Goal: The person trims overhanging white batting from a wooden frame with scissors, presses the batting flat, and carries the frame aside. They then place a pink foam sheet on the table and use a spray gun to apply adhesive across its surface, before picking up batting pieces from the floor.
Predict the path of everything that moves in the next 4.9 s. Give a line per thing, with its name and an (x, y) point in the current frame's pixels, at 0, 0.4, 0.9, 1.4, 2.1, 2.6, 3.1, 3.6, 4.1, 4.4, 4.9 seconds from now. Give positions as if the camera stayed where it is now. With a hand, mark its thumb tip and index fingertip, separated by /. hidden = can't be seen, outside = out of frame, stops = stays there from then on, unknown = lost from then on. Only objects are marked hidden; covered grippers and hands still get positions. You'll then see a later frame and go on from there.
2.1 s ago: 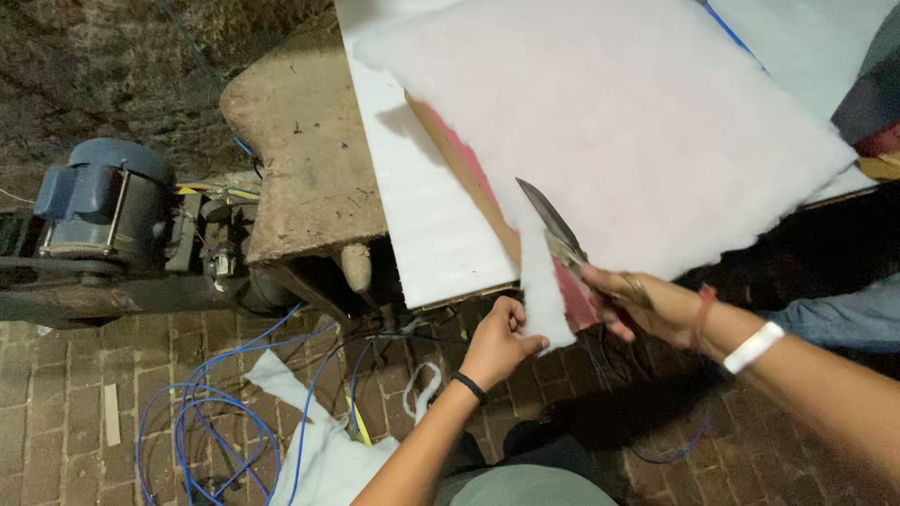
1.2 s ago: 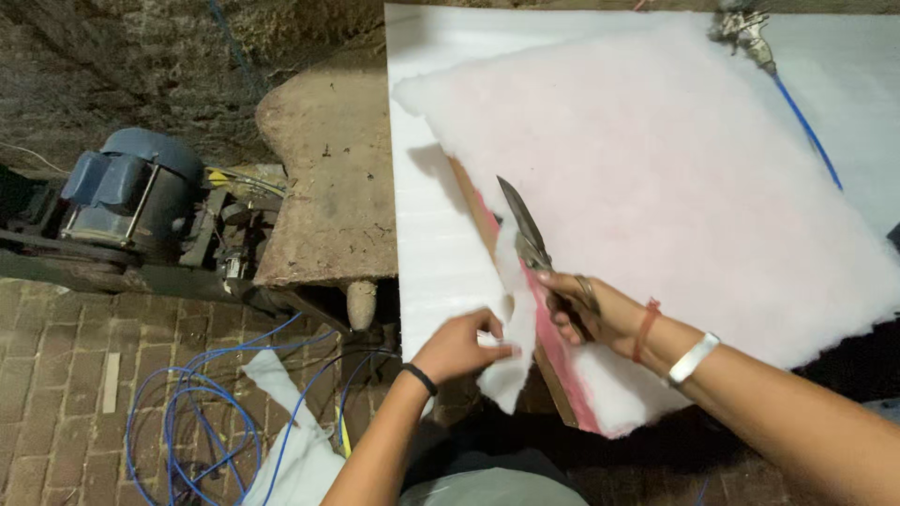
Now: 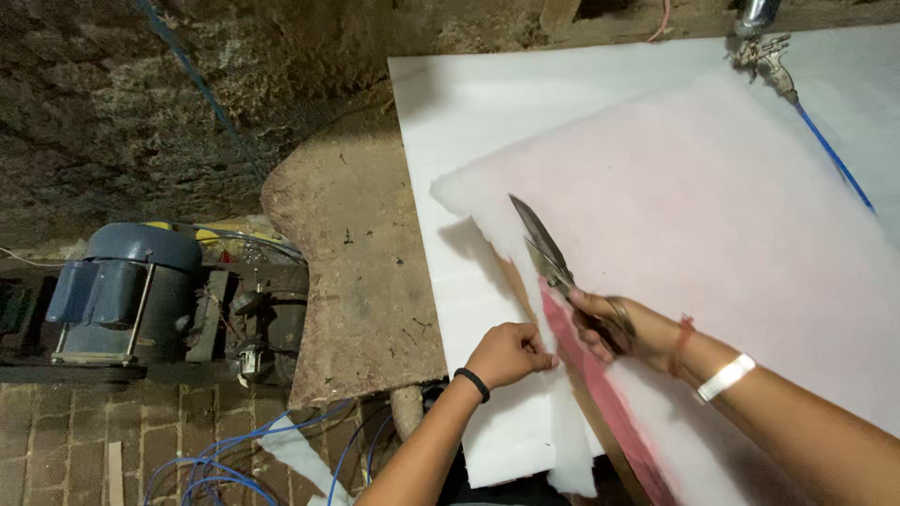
large metal scissors: (557, 274) (531, 235) (512, 213) (495, 208) (490, 334) (493, 335) (488, 340) stops
wooden frame padded with pink foam and white batting: (696, 288) (696, 288) (696, 288) (696, 288) (696, 288) (696, 288) (696, 288) (696, 288) (696, 288) (722, 294) (700, 285)
strip of white batting: (558, 372) (538, 347) (495, 345) (457, 356) (269, 327) (409, 305) (415, 352) outside hidden hidden hidden
left hand: (555, 365)/(534, 362) (543, 379)/(521, 374) (495, 377)/(478, 377) (454, 375)/(441, 373) (220, 308)/(210, 313) (438, 330)/(425, 321) (429, 403)/(415, 377) outside outside outside/(524, 468) (701, 358)/(664, 294)
right hand: (567, 286)/(584, 322) (534, 245)/(549, 276) (507, 235)/(533, 260) (488, 226)/(504, 249) (481, 367)/(499, 393) (499, 386)/(509, 366) (515, 425)/(516, 393) outside outside/(661, 435) outside/(703, 457) (696, 379)/(721, 321)

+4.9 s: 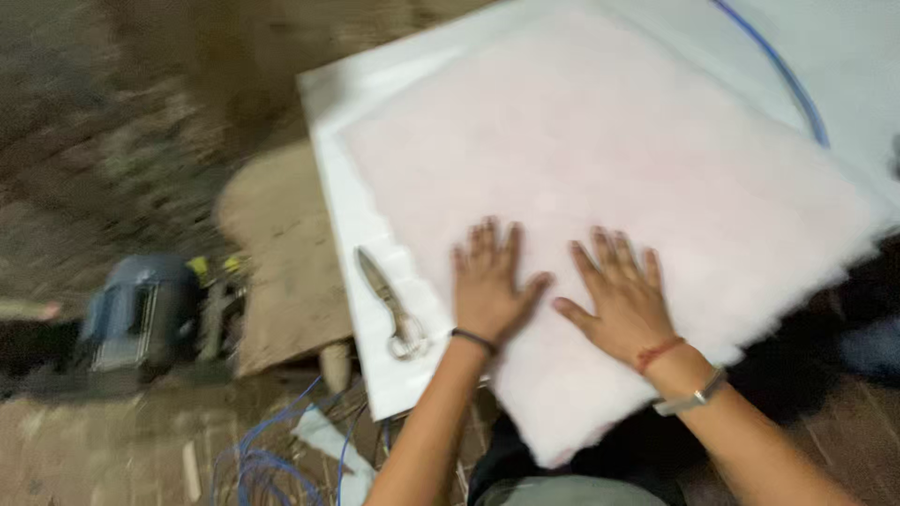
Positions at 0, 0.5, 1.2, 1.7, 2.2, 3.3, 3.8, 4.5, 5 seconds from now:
large metal scissors: (391, 302) (391, 302) (391, 302) (391, 302) (367, 283) (310, 288) stops
wooden frame padded with pink foam and white batting: (598, 211) (540, 215) (528, 220) (552, 190) (552, 190) (575, 251) (530, 208) (493, 228) (469, 238)
left hand: (554, 275)/(513, 222) (525, 281)/(480, 238) (584, 375)/(553, 339) (361, 378)/(341, 374) (404, 303)/(364, 286) (470, 320)/(440, 278) (614, 367)/(669, 301) (351, 380)/(338, 361) (468, 360)/(390, 393)
right hand: (556, 297)/(574, 236) (755, 172)/(814, 129) (755, 223)/(795, 174) (546, 288)/(537, 231) (412, 285)/(409, 226) (632, 216)/(642, 184) (719, 180)/(765, 130) (653, 337)/(715, 270) (595, 135)/(614, 84)

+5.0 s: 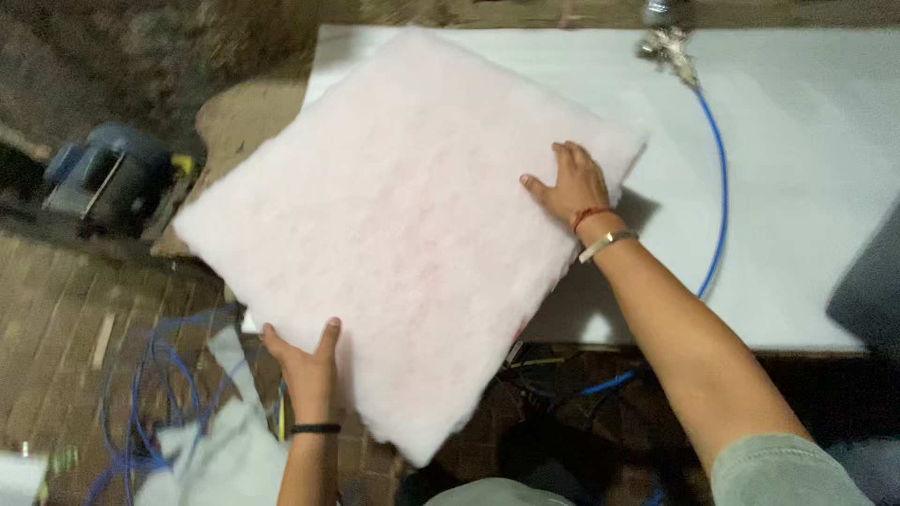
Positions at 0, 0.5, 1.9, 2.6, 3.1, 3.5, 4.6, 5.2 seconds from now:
wooden frame padded with pink foam and white batting: (408, 232) (410, 230) (443, 232) (466, 199) (458, 241) (441, 231) (442, 238) (442, 238)
left hand: (338, 322)/(262, 323) (310, 351)/(258, 357) (346, 329)/(310, 325) (271, 220)/(245, 208) (331, 356)/(292, 313) (334, 361)/(298, 314) (506, 331)/(560, 294) (520, 414)/(509, 342)
right hand: (527, 182)/(560, 147) (548, 127)/(589, 132) (583, 146)/(622, 139) (639, 226)/(643, 250) (590, 262)/(646, 237) (519, 319)/(561, 280) (627, 317)/(624, 297) (507, 346)/(494, 341)

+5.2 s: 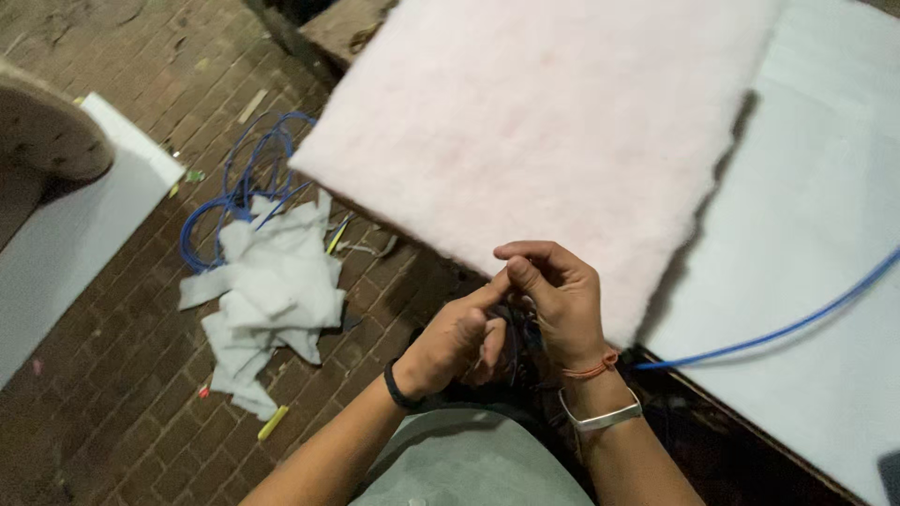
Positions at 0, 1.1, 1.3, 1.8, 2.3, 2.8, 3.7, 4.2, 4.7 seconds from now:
left hand: (472, 313)/(518, 265) (122, 301)/(255, 249) (102, 278)/(238, 248) (116, 267)/(246, 237) (217, 251)/(254, 212) (314, 290)/(272, 210) (290, 292)/(230, 203) (278, 312)/(227, 209) (291, 334)/(269, 230)
right hand: (511, 262)/(502, 251) (272, 252)/(270, 278) (265, 244)/(266, 278) (284, 220)/(272, 237) (306, 204)/(274, 227) (272, 229)/(283, 208) (180, 314)/(225, 207) (174, 319)/(214, 212) (190, 309)/(249, 213)

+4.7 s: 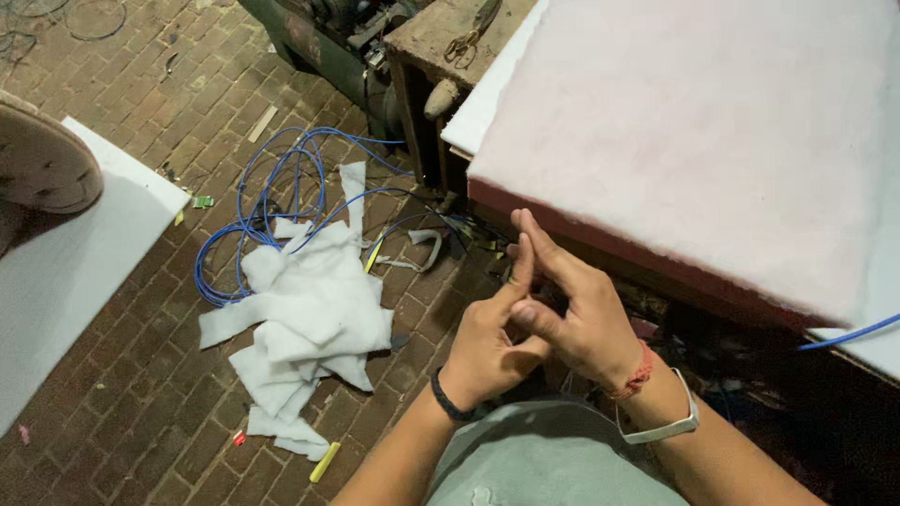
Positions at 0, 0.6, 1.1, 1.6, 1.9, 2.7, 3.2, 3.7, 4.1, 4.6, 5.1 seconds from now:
left hand: (544, 338)/(516, 232) (552, 334)/(525, 231) (469, 309)/(486, 223) (521, 330)/(525, 251) (535, 353)/(507, 244) (542, 333)/(534, 278) (549, 344)/(541, 296) (539, 354)/(509, 259) (539, 367)/(545, 308) (488, 351)/(500, 310) (442, 315)/(414, 281)
right hand: (509, 315)/(524, 213) (518, 277)/(514, 210) (497, 316)/(486, 241) (552, 263)/(524, 210) (541, 252)/(517, 227) (519, 245)/(496, 254) (528, 251)/(505, 259) (539, 258)/(499, 255) (544, 264)/(516, 297) (612, 261)/(507, 255) (616, 274)/(561, 246)

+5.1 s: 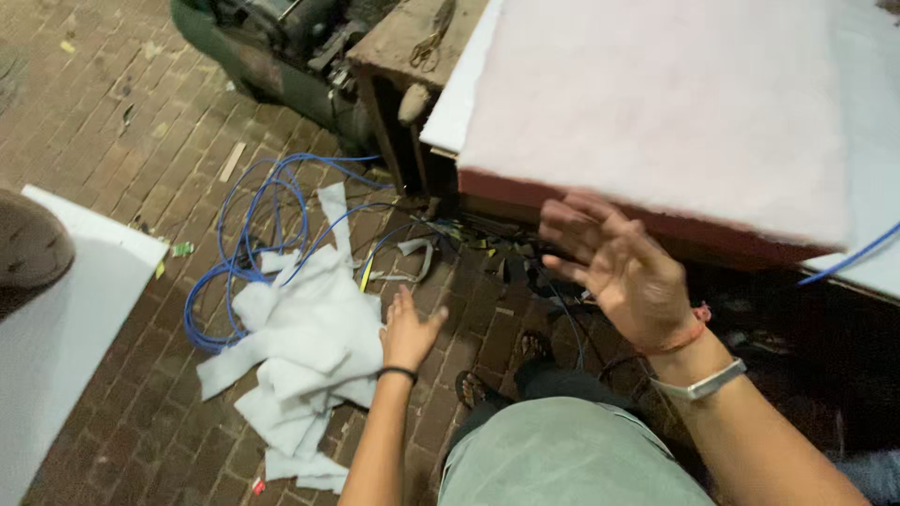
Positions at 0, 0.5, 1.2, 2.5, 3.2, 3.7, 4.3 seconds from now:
wooden frame padded with pink foam and white batting: (661, 105) (653, 92) outside outside outside outside outside
left hand: (449, 309)/(414, 282) (502, 298)/(495, 281) (532, 204)/(532, 194) (578, 236)/(597, 149) outside outside outside
right hand: (621, 219)/(560, 209) (621, 227)/(618, 220) outside unknown

